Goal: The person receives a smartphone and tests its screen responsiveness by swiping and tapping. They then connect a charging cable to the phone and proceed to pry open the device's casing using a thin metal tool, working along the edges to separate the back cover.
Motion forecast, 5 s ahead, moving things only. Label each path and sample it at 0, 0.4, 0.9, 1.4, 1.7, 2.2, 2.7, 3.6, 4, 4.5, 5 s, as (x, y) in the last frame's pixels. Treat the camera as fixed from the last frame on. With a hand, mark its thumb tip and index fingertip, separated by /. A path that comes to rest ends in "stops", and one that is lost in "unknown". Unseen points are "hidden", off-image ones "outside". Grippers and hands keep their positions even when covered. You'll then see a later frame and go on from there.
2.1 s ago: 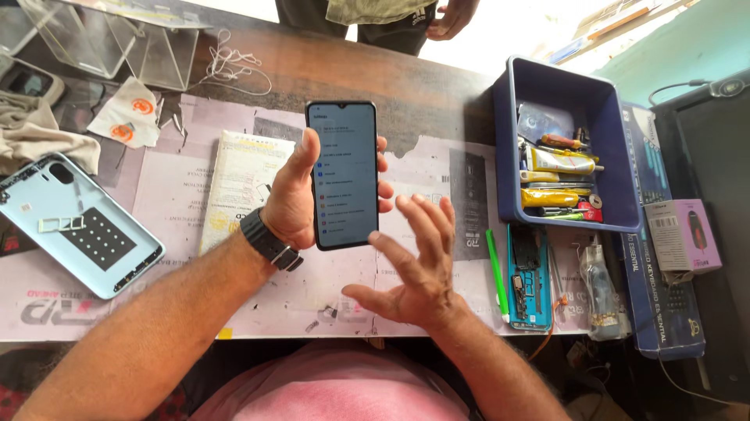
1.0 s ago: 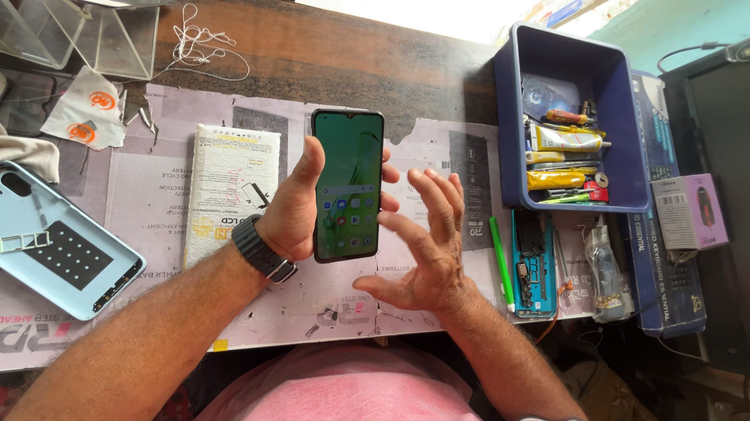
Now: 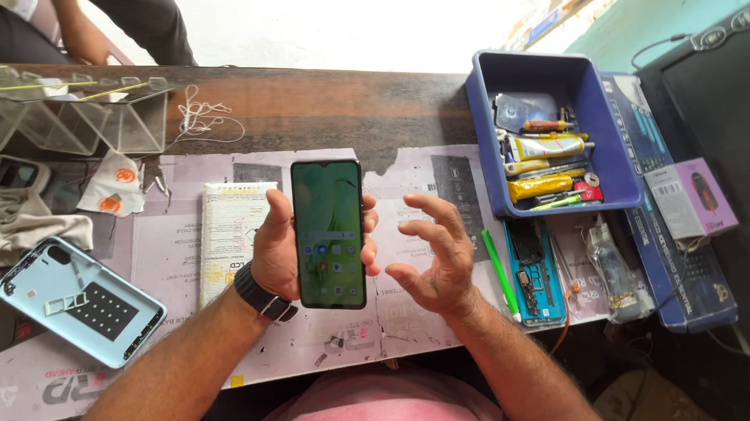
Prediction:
black smartphone: (329, 234) (334, 226) (346, 216) (333, 216) (322, 223) (322, 237) (329, 241) (345, 253) (360, 261) (350, 261) (352, 263)
left hand: (261, 189)/(370, 196) (266, 175)/(366, 196) (293, 179)/(365, 190) (265, 176)/(357, 173) (253, 185)/(344, 182) (253, 196)/(347, 191) (274, 210)/(349, 196) (295, 213)/(362, 209) (316, 222)/(376, 216) (301, 226)/(367, 214) (300, 228)/(368, 215)
right hand: (380, 269)/(402, 223) (396, 278)/(413, 225) (385, 326)/(402, 289) (370, 287)/(386, 302) (354, 297)/(374, 294) (360, 303)/(374, 296) (365, 308)/(377, 301) (366, 366)/(365, 316) (372, 340)/(389, 252) (366, 344)/(378, 286) (372, 357)/(373, 274)

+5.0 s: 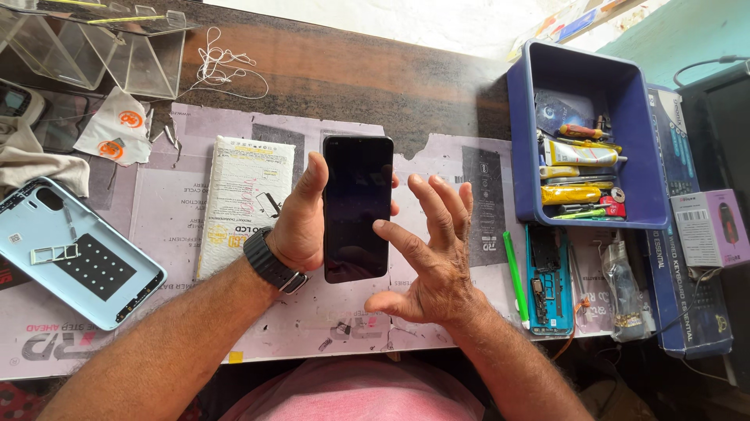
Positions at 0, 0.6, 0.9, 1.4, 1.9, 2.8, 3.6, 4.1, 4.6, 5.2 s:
black smartphone: (356, 209) (357, 218) (356, 221) (360, 224) (357, 227) (360, 233) (358, 231) stops
left hand: (305, 157)/(380, 161) (309, 166)/(383, 170) (308, 168)/(383, 172) (310, 171)/(384, 174) (309, 177)/(381, 180) (316, 181)/(386, 185) (312, 181)/(384, 180) (310, 177)/(385, 178) (304, 174)/(381, 177) (306, 173)/(381, 181)
right hand: (366, 312)/(376, 226) (374, 316)/(386, 235) (371, 320)/(379, 240) (371, 316)/(381, 240) (355, 331)/(360, 243) (351, 305)/(361, 227) (389, 319)/(414, 241) (397, 314)/(422, 237) (372, 323)/(388, 253) (355, 330)/(360, 245)

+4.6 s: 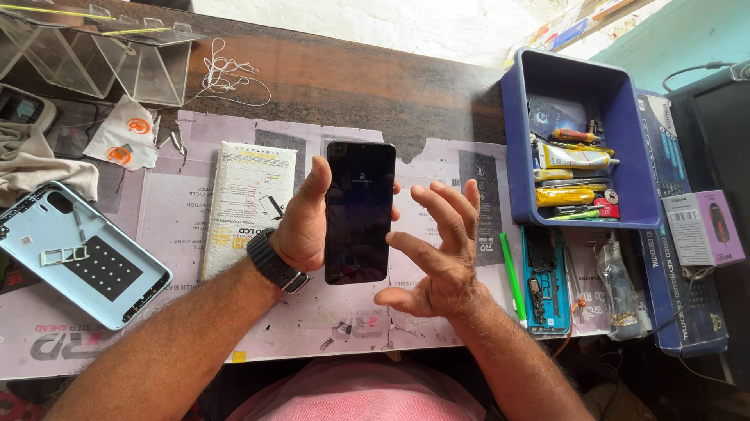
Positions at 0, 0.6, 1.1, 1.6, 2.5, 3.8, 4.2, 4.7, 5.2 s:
right hand: (374, 305)/(389, 240) (358, 313)/(362, 233) (363, 296)/(381, 219) (350, 309)/(360, 229) (344, 292)/(357, 208) (345, 285)/(360, 212) (350, 286)/(373, 228) (382, 295)/(413, 227) (382, 291)/(413, 227)

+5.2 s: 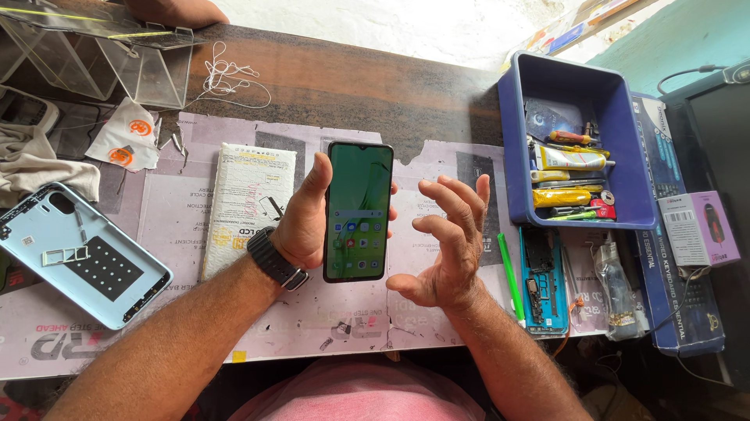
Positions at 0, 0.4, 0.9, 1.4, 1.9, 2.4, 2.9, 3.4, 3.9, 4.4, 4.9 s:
black smartphone: (357, 213) (346, 199) (343, 200) (354, 204) (352, 201) (354, 203) (352, 202) (353, 203) (358, 208) (357, 205) (351, 203)
left hand: (311, 158)/(384, 165) (291, 144)/(372, 151) (287, 146)/(369, 153) (304, 153)/(384, 164) (301, 148)/(387, 162) (307, 152)/(381, 165) (309, 150)/(374, 160) (307, 150)/(375, 158) (319, 156)/(382, 165) (313, 147)/(380, 159) (300, 148)/(375, 158)
right hand: (386, 285)/(416, 224) (390, 273)/(420, 220) (361, 306)/(383, 253) (363, 305)/(382, 256) (381, 288)/(402, 233) (361, 296)/(384, 240) (356, 311)/(369, 271) (358, 302)/(372, 256) (361, 275)/(389, 198) (379, 276)/(394, 213) (353, 283)/(370, 213)

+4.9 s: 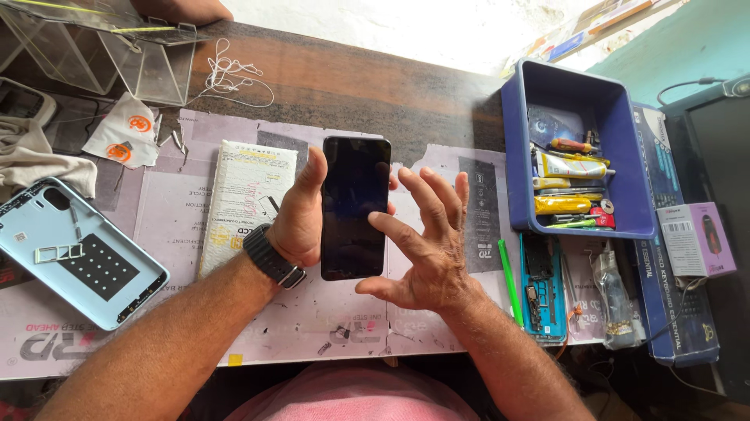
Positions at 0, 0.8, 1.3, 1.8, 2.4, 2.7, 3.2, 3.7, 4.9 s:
black smartphone: (355, 208) (358, 209) (358, 210) (358, 208) (357, 209) (352, 202) (343, 208) (343, 222) (347, 215)
left hand: (305, 152)/(380, 162) (311, 153)/(381, 159) (311, 155)/(382, 163) (312, 149)/(384, 159) (308, 152)/(387, 160) (298, 146)/(381, 154) (286, 149)/(366, 161) (294, 168)/(371, 178) (275, 149)/(377, 167)
right hand: (355, 290)/(373, 219) (353, 273)/(372, 207) (344, 283)/(358, 214) (419, 275)/(446, 208) (409, 275)/(434, 212) (393, 265)/(430, 205) (354, 301)/(384, 184) (347, 336)/(372, 264) (409, 267)/(416, 224)

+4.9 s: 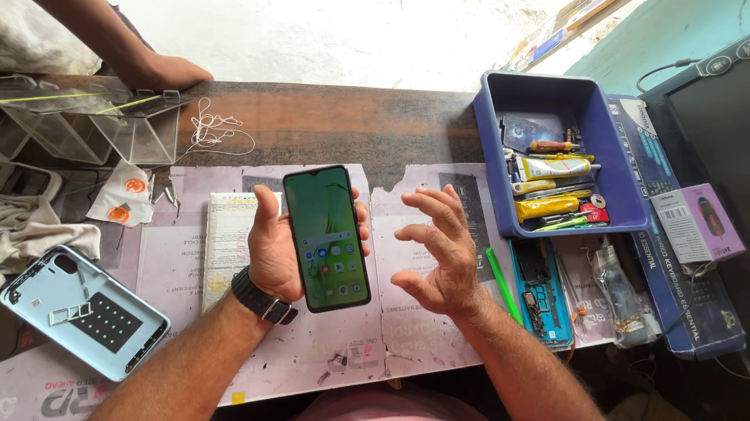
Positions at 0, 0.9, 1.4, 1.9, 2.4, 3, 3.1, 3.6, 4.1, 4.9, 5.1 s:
left hand: (252, 188)/(353, 190) (275, 187)/(350, 190) (283, 200)/(354, 204) (278, 193)/(351, 195) (281, 196)/(354, 195) (292, 199)/(358, 198) stops
right hand: (391, 282)/(398, 239) (368, 306)/(379, 248) (366, 322)/(374, 262) (354, 323)/(365, 283) (357, 339)/(356, 301) (355, 307)/(371, 231) (358, 308)/(373, 237) (350, 314)/(362, 254) (344, 324)/(349, 258) (346, 302)/(356, 238) (343, 308)/(352, 241)

